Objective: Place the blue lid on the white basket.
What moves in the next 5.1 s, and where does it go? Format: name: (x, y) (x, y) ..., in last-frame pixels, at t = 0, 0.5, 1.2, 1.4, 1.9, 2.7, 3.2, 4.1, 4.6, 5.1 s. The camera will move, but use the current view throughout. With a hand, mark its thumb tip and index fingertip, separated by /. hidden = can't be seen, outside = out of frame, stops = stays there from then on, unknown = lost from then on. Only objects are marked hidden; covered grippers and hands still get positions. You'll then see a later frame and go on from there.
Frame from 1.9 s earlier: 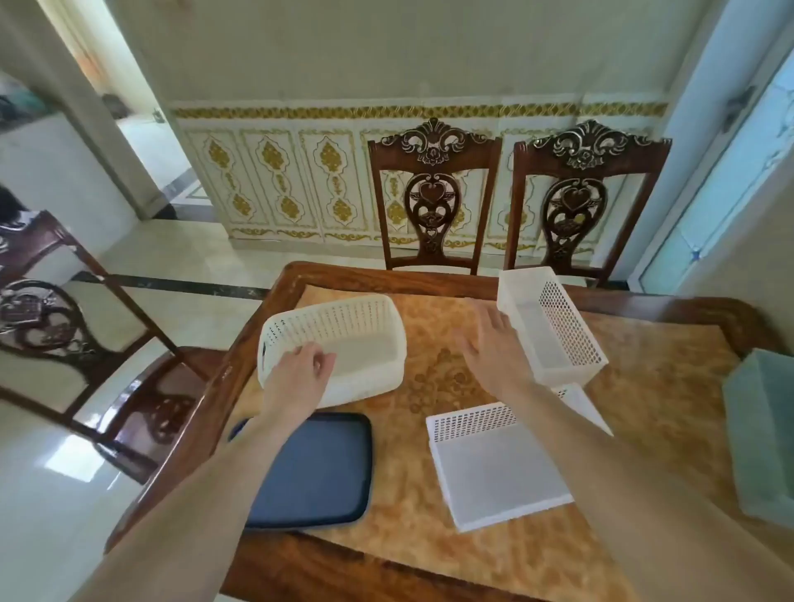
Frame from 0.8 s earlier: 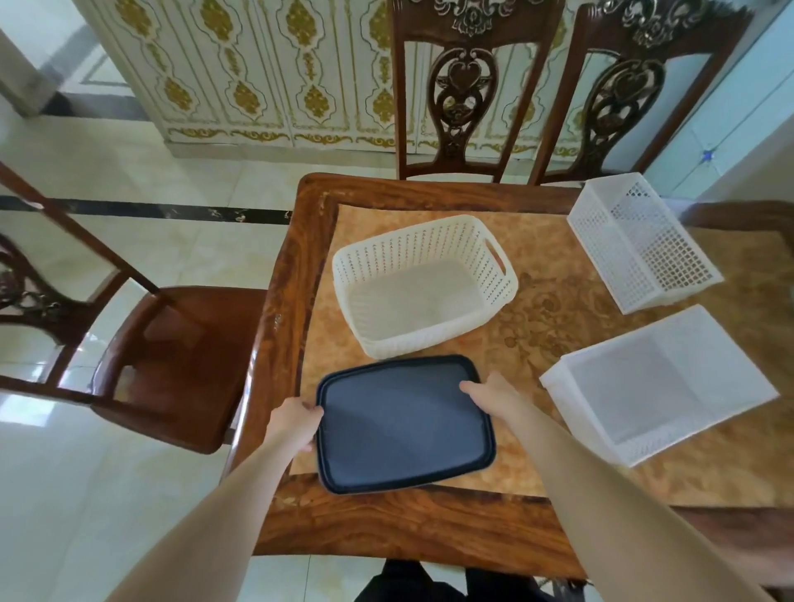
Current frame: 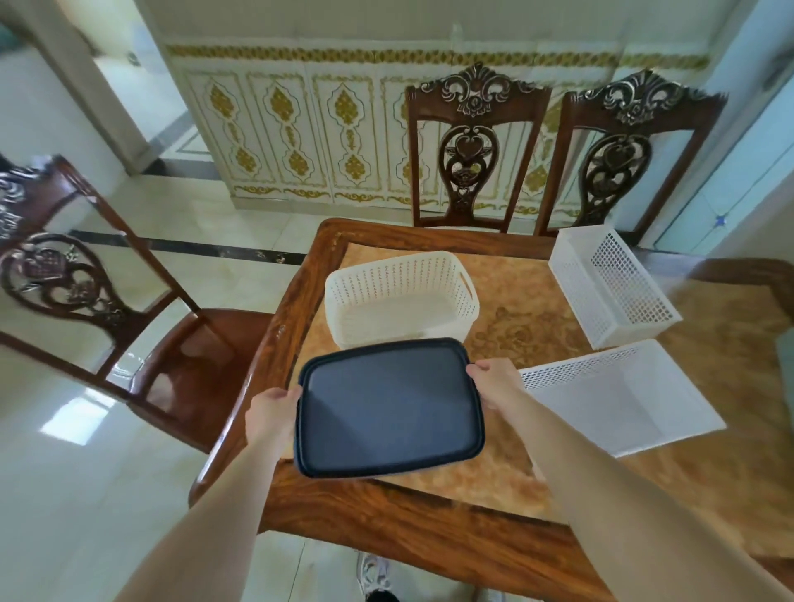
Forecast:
dark blue plastic lid: (388, 407) (421, 367) (457, 318) (458, 307) (457, 311) (412, 334) (412, 340) stops
cream woven basket with handles: (401, 302) (401, 302) (401, 302) (401, 302) (350, 309) (409, 395) (407, 396) (413, 391) stops
left hand: (298, 385)/(299, 400) (298, 365)/(307, 374) (363, 317)/(356, 305) (329, 308)/(324, 301) (347, 316)/(352, 310) (333, 327)/(348, 328) (333, 329)/(335, 315) (335, 306)/(342, 311) (338, 306)/(330, 307) (338, 317)/(335, 320)
right hand: (472, 367)/(472, 385) (537, 312)/(521, 337) (556, 284)/(545, 292) (557, 280)/(548, 285) (547, 277)/(536, 290) (491, 297)/(481, 311) (488, 310)/(483, 322) (482, 291)/(479, 296) (479, 288)/(478, 297) (483, 300)/(482, 312)

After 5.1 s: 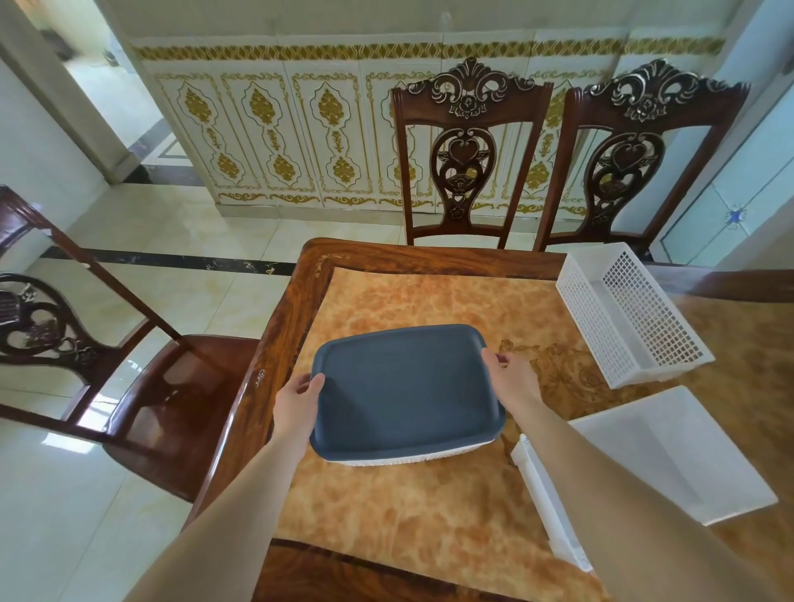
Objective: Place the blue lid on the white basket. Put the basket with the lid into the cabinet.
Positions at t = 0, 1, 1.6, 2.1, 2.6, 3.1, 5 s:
dark blue plastic lid: (406, 392) (358, 404) (387, 484) outside hidden hidden hidden
cream woven basket with handles: (409, 458) (355, 473) hidden hidden hidden hidden hidden
left hand: (319, 374)/(317, 375) (267, 390)/(278, 415) (294, 435)/(303, 455) outside unknown
right hand: (486, 348)/(485, 360) (454, 378)/(462, 414) (404, 389)/(413, 392) outside/(330, 595) unknown

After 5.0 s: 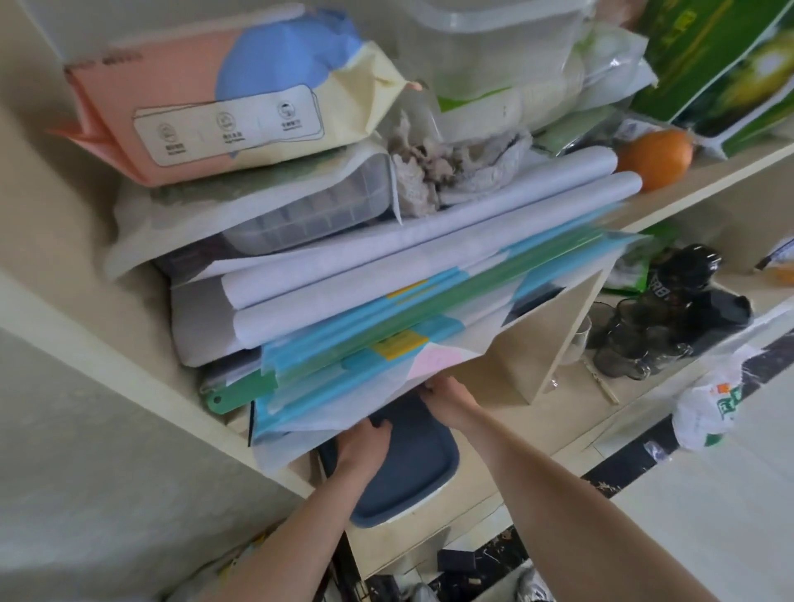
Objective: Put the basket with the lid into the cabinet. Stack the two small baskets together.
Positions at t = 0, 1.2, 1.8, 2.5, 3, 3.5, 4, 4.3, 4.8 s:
dark blue plastic lid: (399, 453) outside hidden hidden hidden hidden hidden hidden hidden
cream woven basket with handles: (416, 503) outside hidden hidden hidden hidden hidden hidden hidden
left hand: (382, 419)/(362, 406) outside unknown
right hand: (426, 391)/(422, 384) outside unknown

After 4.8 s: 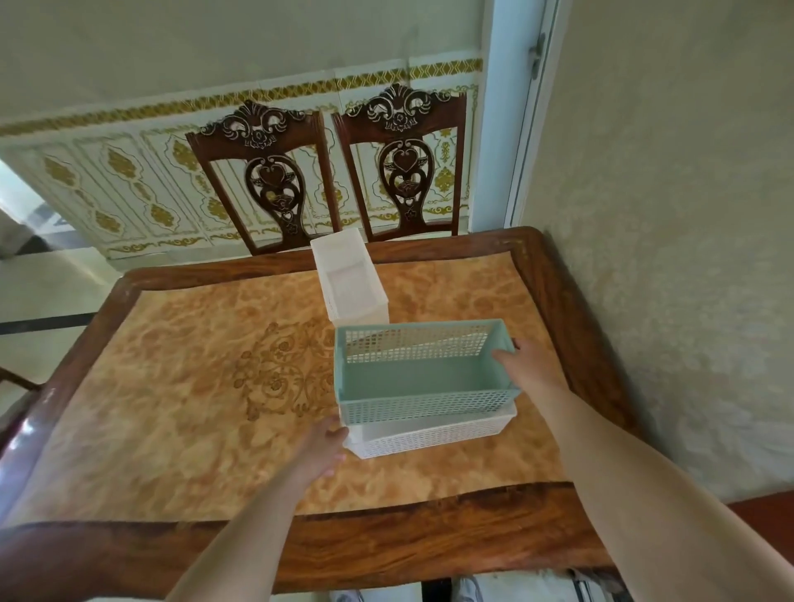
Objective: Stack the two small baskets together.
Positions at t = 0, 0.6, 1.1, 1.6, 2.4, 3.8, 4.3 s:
narrow white perforated basket: (350, 279) (350, 279) (350, 279) (350, 279) (350, 279) (371, 415) (375, 423)
wide white perforated basket: (429, 432) (430, 436) (399, 426) (377, 411) (377, 411) (377, 411) (378, 433)
green perforated basket: (424, 371) (426, 375) (409, 348) (367, 234) (360, 286) (368, 374) (367, 381)
left hand: (348, 427)/(342, 415) (346, 432)/(345, 415) (303, 431)/(310, 404) (278, 368)/(284, 376) (228, 384)/(235, 389) (292, 374)/(297, 375) (294, 395)/(299, 395)
right hand: (496, 350)/(497, 349) (495, 353)/(498, 350) (478, 352)/(481, 354) (398, 290)/(402, 287) (392, 310)/(405, 303) (426, 336)/(435, 339) (423, 350)/(433, 361)

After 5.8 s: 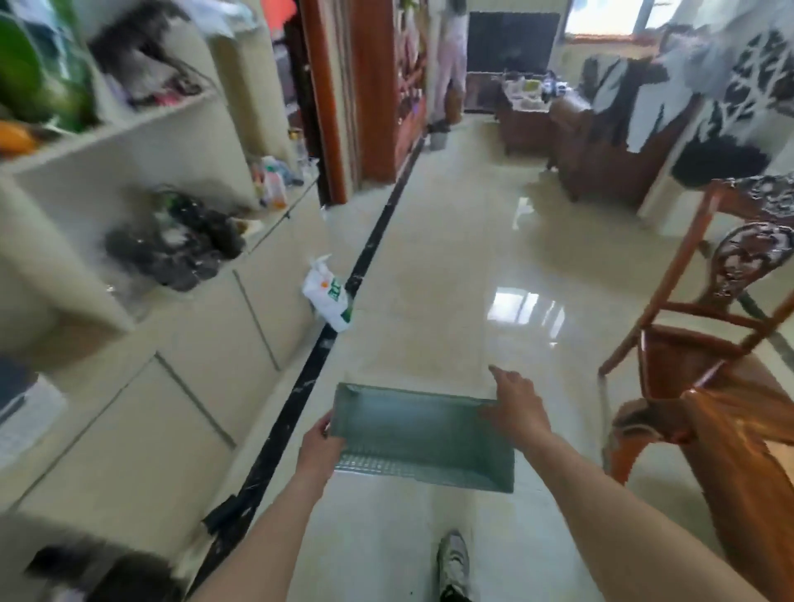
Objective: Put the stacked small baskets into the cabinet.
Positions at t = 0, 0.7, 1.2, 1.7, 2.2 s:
narrow white perforated basket: hidden hidden hidden (126, 354) (74, 339)
wide white perforated basket: hidden (289, 449) (202, 409) (137, 410) (111, 386)
green perforated basket: (422, 436) (257, 380) (166, 339) (75, 316) (27, 309)
left hand: (344, 436)/(341, 414) (174, 395)/(166, 377) (75, 330)/(67, 334) (28, 309)/(14, 318) outside
right hand: (486, 406)/(493, 366) (277, 346)/(267, 348) (191, 309)/(183, 309) (111, 298)/(114, 300) (50, 290)/(49, 296)

